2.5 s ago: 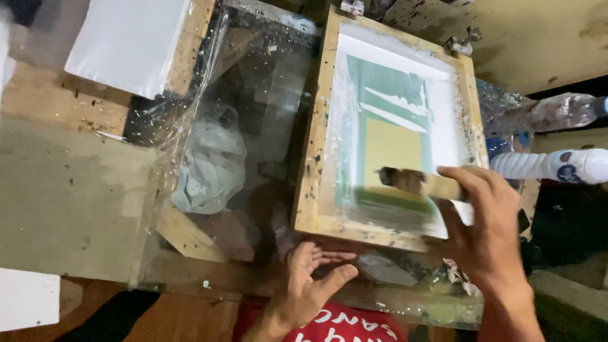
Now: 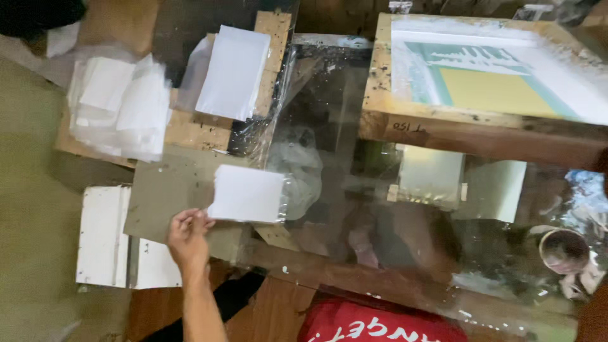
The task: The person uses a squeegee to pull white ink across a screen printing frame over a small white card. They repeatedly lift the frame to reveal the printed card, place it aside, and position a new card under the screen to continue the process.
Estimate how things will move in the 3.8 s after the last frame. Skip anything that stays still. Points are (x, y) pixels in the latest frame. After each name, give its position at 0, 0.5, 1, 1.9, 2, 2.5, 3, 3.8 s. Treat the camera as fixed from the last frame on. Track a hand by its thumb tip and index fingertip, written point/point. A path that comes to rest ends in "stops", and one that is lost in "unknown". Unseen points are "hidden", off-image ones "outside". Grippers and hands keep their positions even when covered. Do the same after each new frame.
wooden screen printing frame: hidden (448, 133) (441, 144) (441, 135) (441, 135) (438, 137) stops
wooden squeegee: hidden (478, 175) (451, 84) (433, 201) (434, 174) (431, 157) (421, 184) (425, 196)
small white card in clear plastic: (247, 194) (245, 206) (245, 206) hidden hidden hidden hidden hidden
left hand: (201, 220)/(198, 217) (404, 264)/(368, 241) (398, 263)/(379, 249) (400, 259)/(377, 256) (400, 259)/(378, 256) (393, 244)/(384, 241) (390, 241)/(383, 242) (391, 242)/(380, 247)

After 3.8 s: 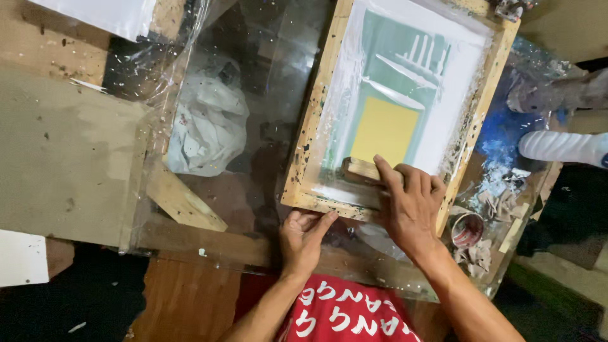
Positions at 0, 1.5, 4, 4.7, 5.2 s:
wooden screen printing frame: (399, 106) (488, 25) hidden (428, 108) (409, 112)
wooden squeegee: (378, 174) hidden hidden (451, 165) (436, 54)
small white card in clear plastic: hidden (390, 134) (223, 134) (147, 161) hidden
left hand: (334, 220)/(321, 224) (369, 87)/(355, 99) (140, 155)/(139, 148) (128, 194)/(139, 195) (345, 247)/(327, 233)
right hand: (392, 201)/(383, 165) (593, 126)/outside unknown

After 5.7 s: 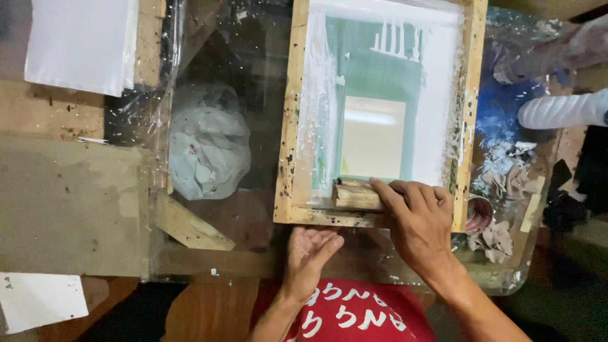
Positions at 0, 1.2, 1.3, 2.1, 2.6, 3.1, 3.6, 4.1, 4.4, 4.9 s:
wooden squeegee: (371, 196) outside outside (368, 204) (377, 66) (358, 178) (363, 117) (365, 160) (362, 177) (360, 184)
left hand: (341, 246)/(324, 231) (336, 235)/(322, 232) (335, 235)/(322, 231) (336, 236)/(321, 234) (336, 234)/(321, 237) (329, 226)/(327, 227) (332, 226)/(329, 228) (329, 225)/(323, 232) (336, 221)/(333, 231) (334, 221)/(331, 226)
right hand: (373, 222)/(379, 186) (394, 17)/outside (389, 17)/outside (382, 218)/(374, 194) (387, 83)/(380, 59) (378, 196)/(360, 168) (375, 138)/(366, 107) (377, 174)/(369, 142) (375, 198)/(363, 166) (373, 204)/(363, 168)

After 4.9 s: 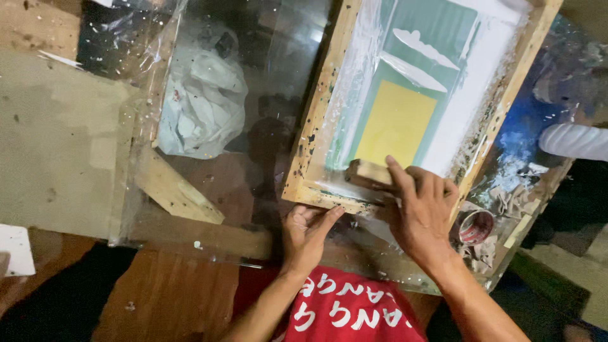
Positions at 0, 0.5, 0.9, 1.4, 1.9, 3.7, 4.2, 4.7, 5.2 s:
wooden screen printing frame: (414, 95) (417, 99) (418, 100) (417, 96) (420, 100) hidden hidden (515, 97) (439, 93)
wooden squeegee: (384, 178) (406, 108) (438, 44) (387, 170) (405, 106) hidden hidden (566, 179) (493, 75)
small white card in clear plastic: hidden hidden hidden hidden hidden (372, 151) (192, 111) (114, 138) (114, 138)
left hand: (346, 211)/(339, 215) (345, 216)/(341, 216) (341, 220)/(342, 221) (342, 215)/(340, 215) (342, 216)/(340, 218) (318, 101)/(324, 95) (101, 133)/(97, 126) (334, 244)/(317, 205) (344, 229)/(325, 223)
right hand: (390, 200)/(395, 162) (409, 130)/(415, 94) (434, 83)/(454, 31) (392, 191)/(390, 160) (406, 133)/(414, 92) unknown

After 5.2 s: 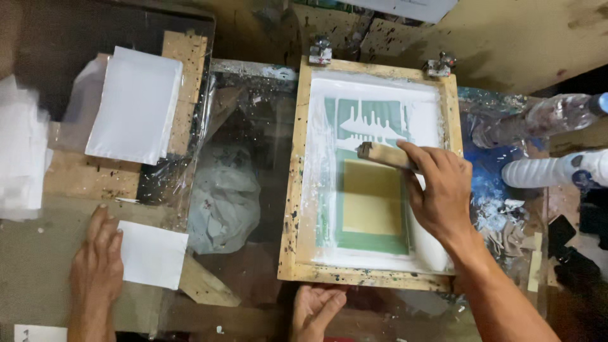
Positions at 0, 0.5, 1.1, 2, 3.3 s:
wooden squeegee: (394, 157) (378, 79) (389, 83) stops
small crumpled beige rag: (511, 236) (511, 236) (511, 236) (513, 241) (555, 290)
left hand: (339, 299)/(325, 298) (336, 294)/(323, 282) (326, 293)/(322, 290) (316, 278)/(312, 287) (317, 276)/(312, 281)
right hand: (410, 178)/(401, 149) (383, 95)/(376, 70) (459, 199)/(462, 174) (502, 252)/(510, 242) (551, 294)/(558, 286)

